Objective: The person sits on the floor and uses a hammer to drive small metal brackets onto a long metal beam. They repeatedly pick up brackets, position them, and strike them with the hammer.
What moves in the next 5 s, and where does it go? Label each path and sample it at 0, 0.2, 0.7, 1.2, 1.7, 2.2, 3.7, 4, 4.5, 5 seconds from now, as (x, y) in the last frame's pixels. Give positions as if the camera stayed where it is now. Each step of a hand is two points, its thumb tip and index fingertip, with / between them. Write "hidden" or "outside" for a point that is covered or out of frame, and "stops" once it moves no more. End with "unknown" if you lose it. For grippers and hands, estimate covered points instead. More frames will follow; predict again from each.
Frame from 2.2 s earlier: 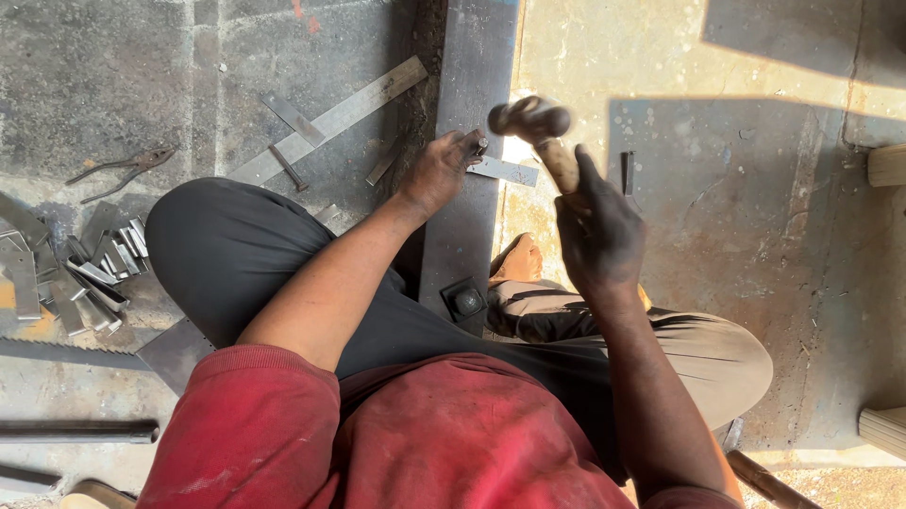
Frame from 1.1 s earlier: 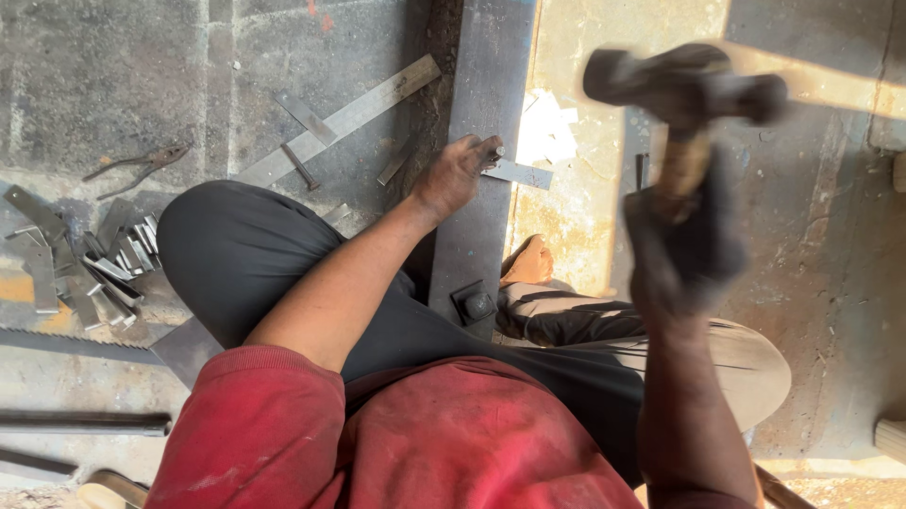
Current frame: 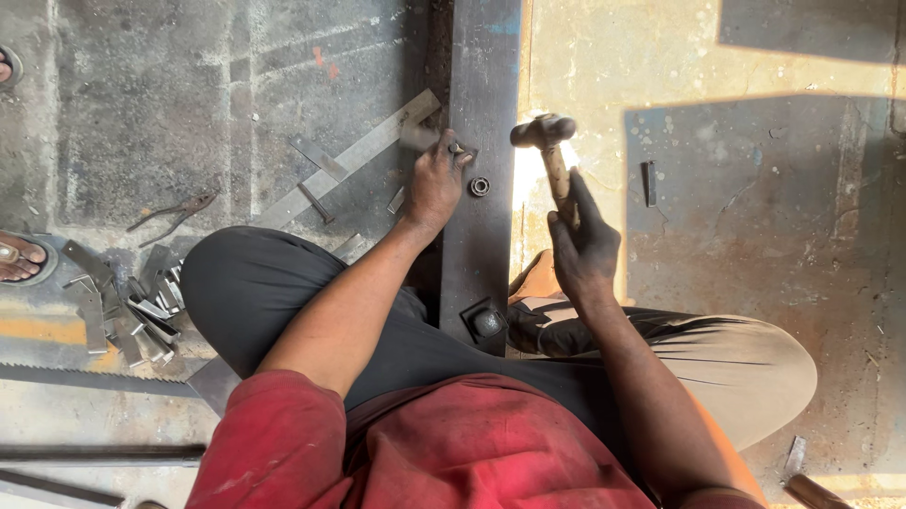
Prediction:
ball-peen hammer with wooden handle: (558, 181) (529, 178) (517, 185) (538, 247) (540, 315) stops
long steel nail punch: (457, 150) (465, 152) (460, 150) (436, 150) (447, 139) (396, 124) (419, 119) (452, 123) (463, 146) (476, 151)
small flat metal strip: (425, 139) (419, 173) (417, 173) (454, 171) (456, 165) (416, 137) (352, 177) stops
small flat metal strip: hidden hidden hidden hidden hidden hidden (551, 148) (512, 188) stops
left hand: (463, 160)/(457, 130) (464, 162)/(466, 129) (466, 159)/(460, 125) (437, 141)/(437, 140) (456, 171)/(431, 130) (420, 151)/(399, 142) (429, 125)/(422, 109) (463, 127)/(455, 113) (476, 154)/(467, 140) (486, 161)/(482, 142)
right hand: (551, 214)/(576, 166) (529, 213)/(544, 167) (522, 216)/(529, 170) (521, 240)/(528, 208) (505, 260)/(518, 249) (539, 198)/(549, 193) (558, 171)/(552, 162) (527, 191)/(520, 181) (523, 198)/(525, 176) (522, 197)/(523, 177)

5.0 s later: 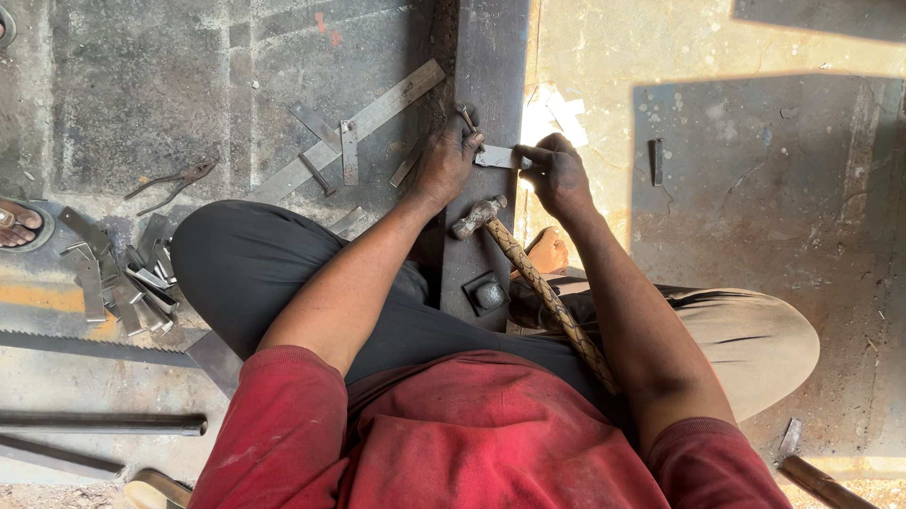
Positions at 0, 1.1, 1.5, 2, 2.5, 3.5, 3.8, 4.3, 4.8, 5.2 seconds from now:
ball-peen hammer with wooden handle: (539, 288) (534, 285) (561, 201) (557, 182) (818, 228) (572, 183) (564, 169) (572, 171) (544, 160) (552, 192)
long steel nail punch: (470, 124) (472, 129) (482, 131) (482, 138) (491, 131) (491, 141) (490, 130) (488, 101) (482, 105) (453, 91)
small flat metal strip: (504, 158) (510, 162) (510, 162) (510, 162) (510, 162) (510, 162) (510, 162) (477, 122) (442, 134) (457, 128)
left hand: (480, 134)/(476, 115) (476, 140)/(480, 104) (476, 142)/(490, 106) (472, 144)/(498, 119) (479, 145)/(494, 126) (480, 145)/(492, 136) (482, 141)/(499, 117) (488, 109)/(487, 74) (474, 114)/(482, 81) (459, 95)/(440, 75)
right hand: (517, 173)/(519, 153) (519, 270)/(529, 245) (561, 253)/(583, 208) (568, 215)/(578, 161) (741, 208)/(734, 207) (579, 215)/(585, 160) (568, 213)/(585, 164) (559, 205)/(575, 187) (544, 192)/(559, 158) (547, 204)/(552, 185)

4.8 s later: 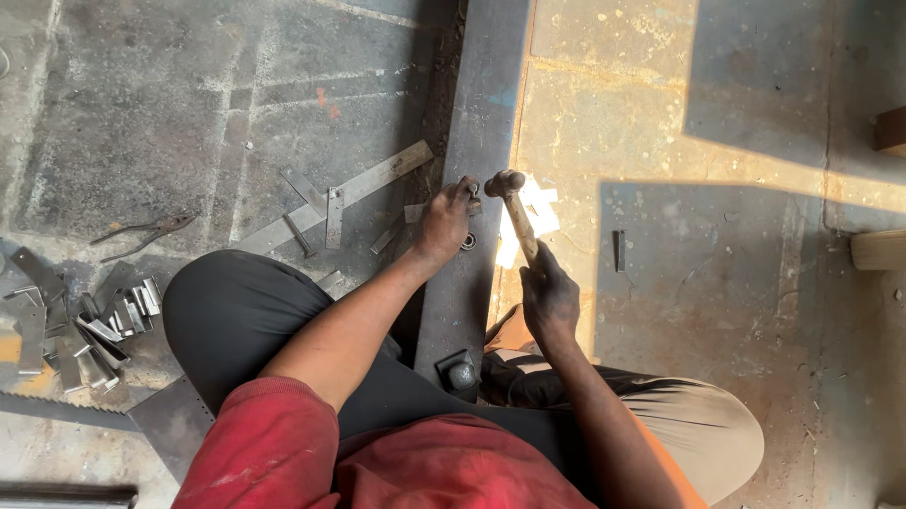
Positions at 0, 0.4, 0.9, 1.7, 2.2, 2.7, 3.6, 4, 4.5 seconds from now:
ball-peen hammer with wooden handle: (528, 240) (535, 268) (509, 327) (520, 300) (520, 300) (520, 300) hidden hidden hidden
long steel nail punch: (471, 191) (446, 176) (471, 177) (415, 153) (433, 132) (437, 117) (503, 183) (511, 183) (518, 178)
small flat metal strip: (442, 211) (453, 207) (465, 209) hidden hidden hidden (549, 297) (544, 306) (542, 307)
left hand: (463, 198)/(474, 171) (451, 180)/(436, 162) (453, 188)/(459, 177) (424, 163)/(416, 164) (470, 136)/(455, 141) (513, 113)/(463, 134) (552, 194)/(583, 197) (562, 217)/(570, 210) (569, 204)/(573, 197)
right hand: (525, 270)/(538, 241) (528, 280)/(531, 264) (515, 343)/(523, 322) (506, 297)/(516, 269) unknown

